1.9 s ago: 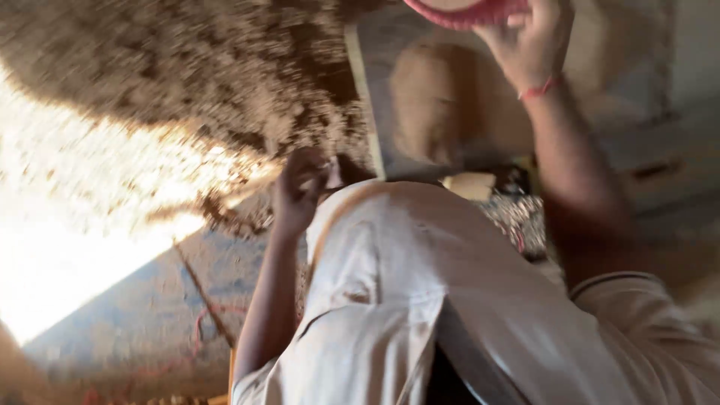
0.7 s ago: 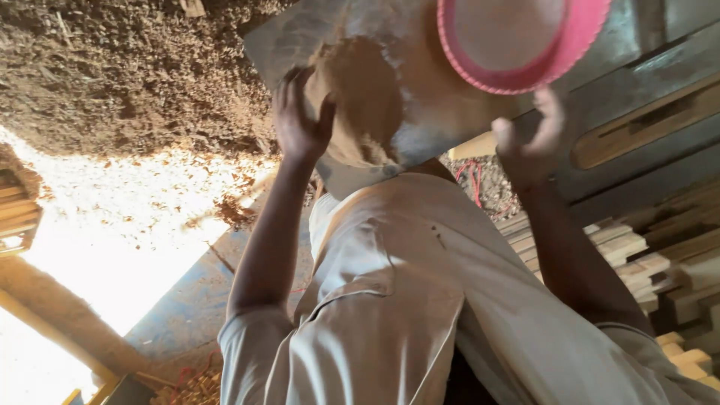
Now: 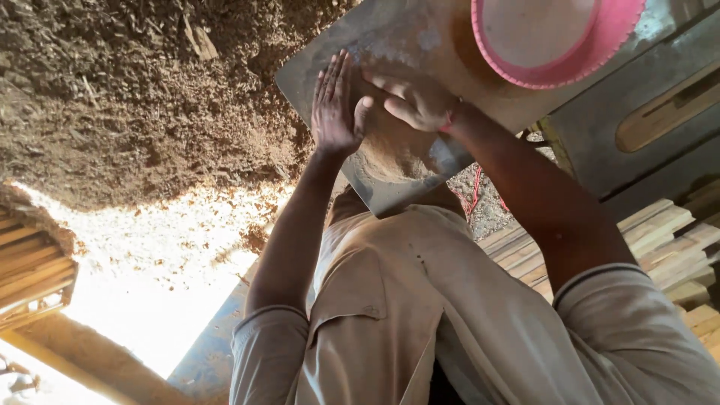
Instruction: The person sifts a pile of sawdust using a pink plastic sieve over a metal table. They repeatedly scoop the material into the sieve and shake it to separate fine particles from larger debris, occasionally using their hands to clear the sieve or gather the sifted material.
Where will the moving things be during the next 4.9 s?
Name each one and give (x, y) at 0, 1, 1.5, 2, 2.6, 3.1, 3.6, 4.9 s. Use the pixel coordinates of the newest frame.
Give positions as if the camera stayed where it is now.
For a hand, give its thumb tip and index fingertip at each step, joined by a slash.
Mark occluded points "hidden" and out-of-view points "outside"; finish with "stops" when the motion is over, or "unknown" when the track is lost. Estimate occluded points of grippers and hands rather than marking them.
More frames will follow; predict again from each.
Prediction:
pile of fine sawdust: (386, 126) (393, 90) (537, 36) (380, 129) (380, 126) (381, 128) (401, 100) (383, 138)
left hand: (367, 97)/(344, 54) (349, 79)/(371, 58) outside/(511, 11) (379, 99)/(361, 64) (374, 153)/(334, 102) (378, 110)/(372, 75) (357, 87)/(383, 66) (414, 172)/(349, 123)
right hand: (389, 94)/(375, 61) (427, 54)/(397, 51) outside (426, 79)/(413, 63) (412, 122)/(405, 89) (401, 107)/(397, 77) (436, 75)/(399, 64) (366, 96)/(350, 74)

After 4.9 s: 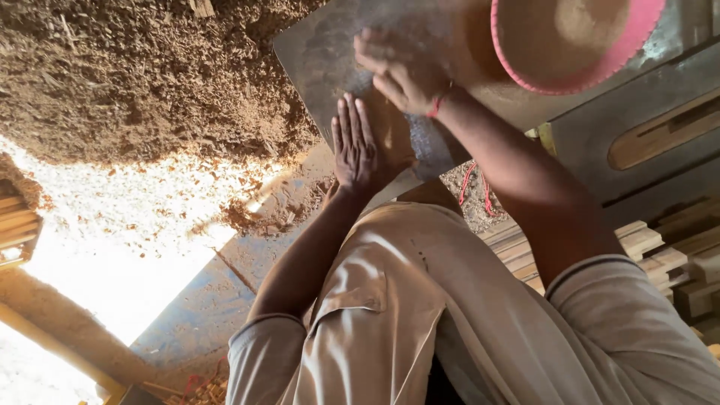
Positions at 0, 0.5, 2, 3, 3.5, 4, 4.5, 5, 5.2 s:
pile of fine sawdust: (389, 124) (408, 96) (383, 106) (390, 97) (432, 106) (496, 23) hidden hidden hidden
left hand: (416, 163)/(356, 104) (411, 117)/(383, 53) (349, 41)/(345, 9) (395, 105)/(380, 60) (454, 144)/(457, 54) (307, 73)/(291, 22) (310, 75)/(298, 21) (338, 141)/(343, 59) (358, 164)/(371, 79)
right hand: (377, 78)/(363, 53) (421, 131)/(437, 90) (377, 183)/(365, 148) (419, 106)/(414, 77) (458, 88)/(452, 56) (433, 14)/outside (335, 115)/(320, 94) (402, 169)/(399, 140) (402, 165)/(402, 132)

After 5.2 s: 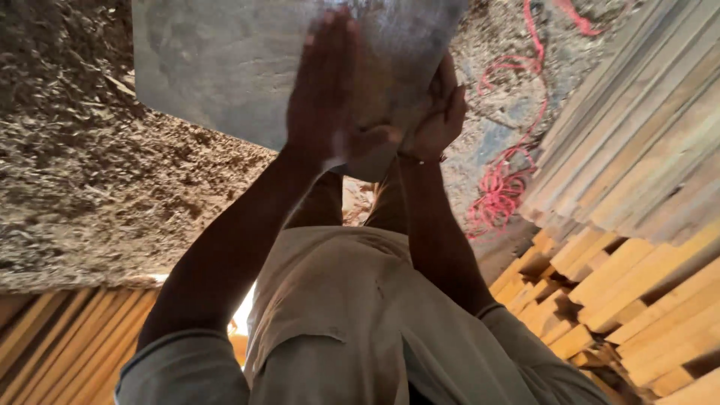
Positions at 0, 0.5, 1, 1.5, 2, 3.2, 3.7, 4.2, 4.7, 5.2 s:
left hand: (401, 134)/(345, 21) (380, 111)/(335, 9) (480, 168)/(471, 64) (465, 159)/(441, 71) (405, 68)/outside (295, 207)/(322, 218) (313, 223)/(317, 215) (326, 159)/(277, 170) (366, 106)/(291, 114) (427, 111)/(378, 85)
right hand: (465, 88)/(440, 46) (470, 91)/(452, 51) (473, 89)/(454, 47) (473, 96)/(457, 57) (469, 99)/(455, 69) outside unknown

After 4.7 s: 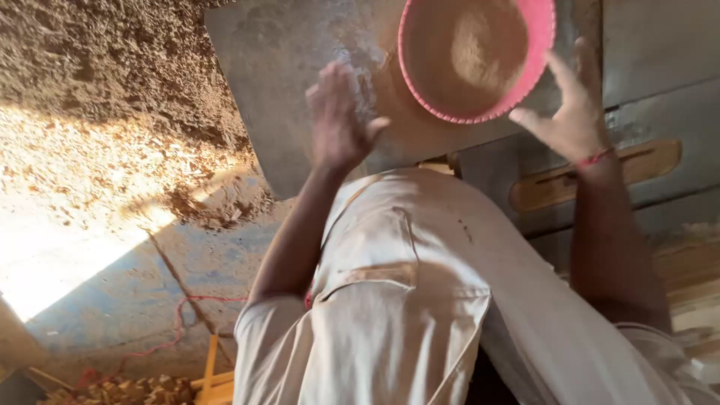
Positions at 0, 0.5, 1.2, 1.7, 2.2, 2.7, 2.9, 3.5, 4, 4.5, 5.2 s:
pink plastic sieve: (476, 47) (491, 52) (453, 54) (445, 56) (474, 50) (493, 63) (493, 75) (471, 73) (442, 60) (423, 66) (419, 54)
pile of fine sawdust: (468, 51) (485, 56) (457, 57) (449, 58) (462, 58) (478, 70) (480, 82) (461, 78) (435, 64) (416, 72) (418, 67)
left hand: (389, 121)/(343, 71) (414, 161)/(406, 118) (362, 134)/(350, 111) (354, 131)/(347, 113) (343, 131)/(333, 124) (391, 147)/(335, 107) (423, 107)/(371, 64) (404, 175)/(411, 126) (339, 110)/(328, 100) (354, 95)/(342, 70) (378, 105)/(367, 83)
right hand: (517, 115)/(548, 54) (509, 116)/(528, 91) (479, 129)/(497, 111) (478, 126)/(493, 106) (477, 123)/(494, 107) (488, 109)/(507, 100) (491, 113)/(509, 101) (489, 113)/(506, 95) (461, 127)/(473, 110) (462, 130)/(469, 113) (481, 126)/(491, 103)

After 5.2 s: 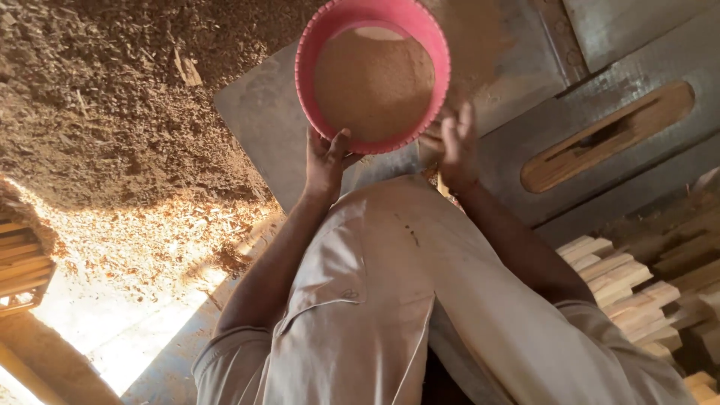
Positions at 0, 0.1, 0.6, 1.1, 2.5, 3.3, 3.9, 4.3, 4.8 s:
pink plastic sieve: (372, 73) (378, 75) (391, 74) (416, 66) (449, 68) (394, 79) (385, 90) (389, 86) (385, 71)
pile of fine sawdust: (372, 85) (378, 87) (386, 84) (403, 72) (435, 75) (383, 93) (379, 91) (383, 90) (381, 77)
left hand: (344, 129)/(331, 112) (352, 134)/(334, 116) (315, 140)/(311, 128) (426, 357)/(462, 348) (317, 114)/(284, 69) (293, 121)/(282, 102) (316, 105)/(311, 90) (317, 102)/(317, 87) (333, 94)/(325, 77)
right hand: (444, 120)/(449, 98) (428, 113)/(435, 87) (449, 94)/(450, 76) (457, 94)/(464, 72) (487, 105)/(489, 82) (440, 111)/(447, 96) (446, 94)/(443, 79) (448, 90)/(446, 79) (435, 87)/(446, 66)

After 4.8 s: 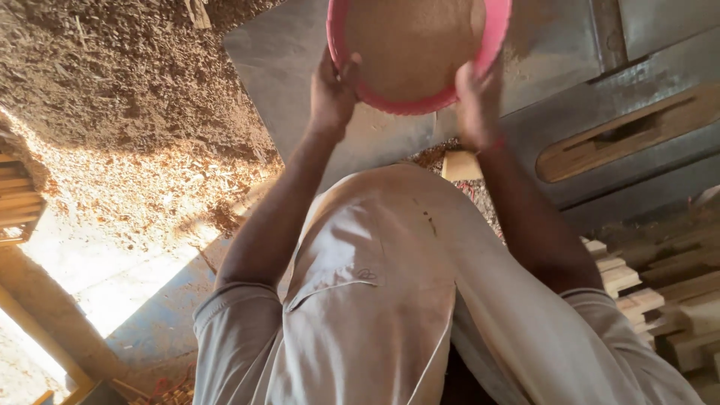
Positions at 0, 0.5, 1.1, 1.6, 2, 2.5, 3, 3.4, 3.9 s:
pink plastic sieve: (417, 36) (463, 40) (426, 51) (454, 52) (415, 46) (442, 44) (460, 40) (444, 50) (439, 45)
pile of fine sawdust: (412, 43) (453, 47) (416, 70) (439, 66) (407, 54) (427, 48) (438, 46) (442, 48) (432, 49)
left hand: (357, 55)/(350, 35) (368, 102)/(353, 85) (355, 56)/(325, 32) (373, 56)/(344, 26) (354, 37)/(326, 12) (362, 31)/outside (365, 32)/(349, 1) (379, 34)/outside (387, 37)/(362, 3)
right hand: (469, 62)/(483, 39) (434, 85)/(446, 54) (402, 94)/(404, 68) (420, 98)/(420, 76) (468, 78)/(464, 59) (487, 79)/(490, 65) (506, 75)/(504, 62) (485, 88)/(485, 74) (468, 94)/(473, 77)

